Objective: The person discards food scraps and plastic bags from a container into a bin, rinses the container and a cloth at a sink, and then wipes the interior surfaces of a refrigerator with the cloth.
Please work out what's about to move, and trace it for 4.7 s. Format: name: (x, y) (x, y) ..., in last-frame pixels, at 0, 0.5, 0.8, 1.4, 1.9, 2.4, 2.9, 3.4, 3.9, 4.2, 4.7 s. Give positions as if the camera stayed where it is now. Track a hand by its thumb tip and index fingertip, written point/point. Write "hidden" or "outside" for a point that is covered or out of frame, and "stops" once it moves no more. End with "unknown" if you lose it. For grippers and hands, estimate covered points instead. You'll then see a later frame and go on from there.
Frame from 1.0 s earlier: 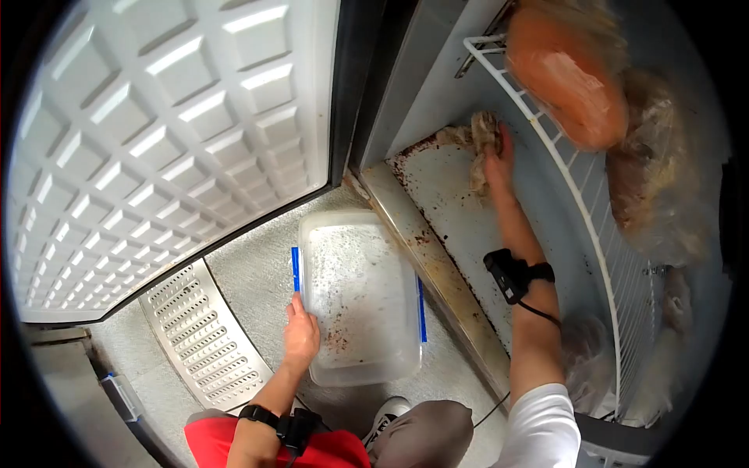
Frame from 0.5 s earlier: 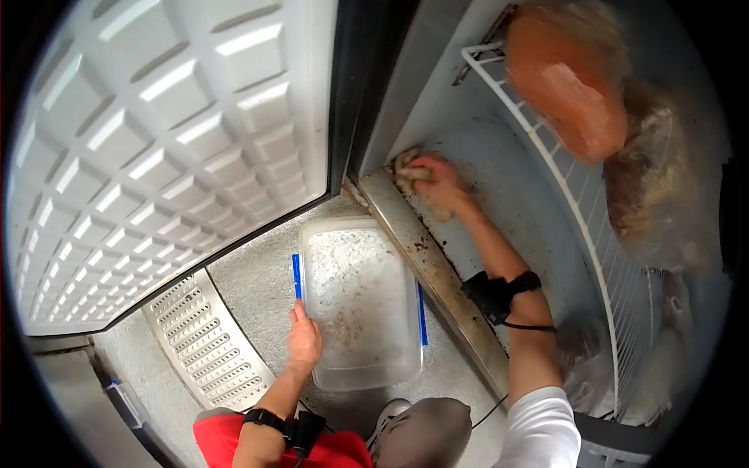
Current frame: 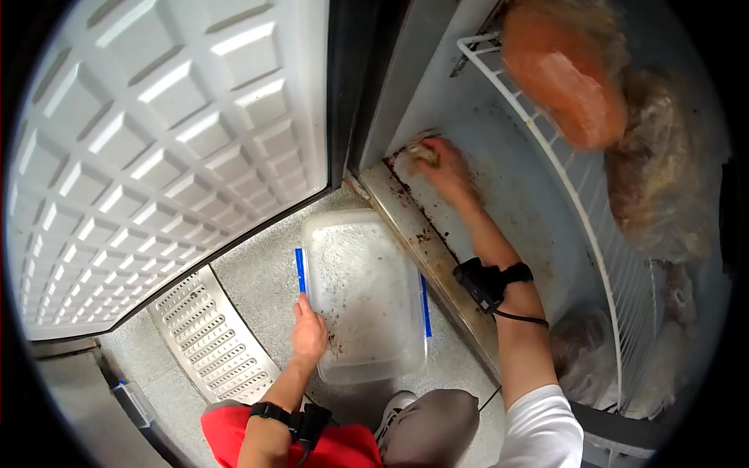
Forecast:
stained beige cloth: (421, 157) (417, 211) (465, 268) (490, 323) (427, 346) (543, 360) (497, 316) (487, 318) (460, 328) (423, 346) (465, 348)
clear plastic container with blue clips: (364, 297) (373, 298) (381, 301) (396, 315) (400, 321) stops
left hand: (316, 316)/(301, 294) (324, 311)/(313, 289) (336, 321)/(320, 297) (366, 342)/(343, 318) (386, 329)/(359, 297) (391, 327)/(368, 293) (392, 329)/(374, 296) (376, 333)/(361, 296) (376, 335)/(359, 300) (388, 337)/(377, 304) (399, 350)/(393, 314)
right hand: (420, 162)/(424, 143) (427, 200)/(415, 190) (475, 262)/(463, 258) (499, 316)/(491, 301) (434, 346)/(433, 331) (551, 358)/(557, 347) (508, 307)/(510, 290) (481, 332)/(481, 288) (441, 344)/(443, 320) (420, 349)/(427, 313) (487, 340)/(489, 316)

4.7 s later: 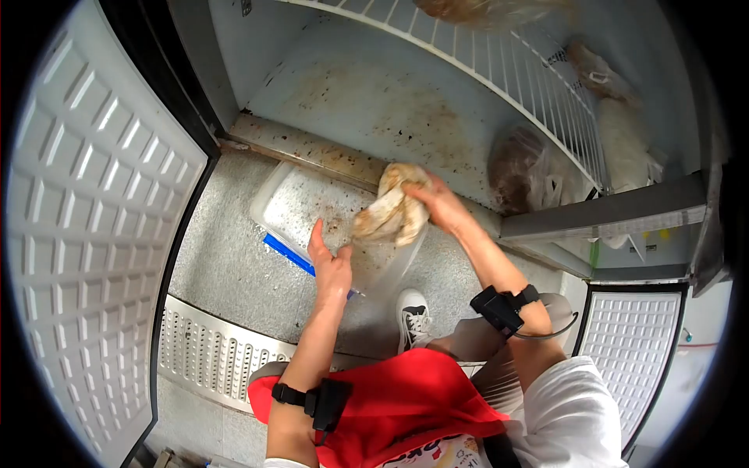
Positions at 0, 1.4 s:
stained beige cloth: (393, 208) (340, 229)
left hand: (345, 248)/(319, 222) (328, 282)/(329, 266)
right hand: (404, 188)/(399, 170) (362, 267)/(350, 240)

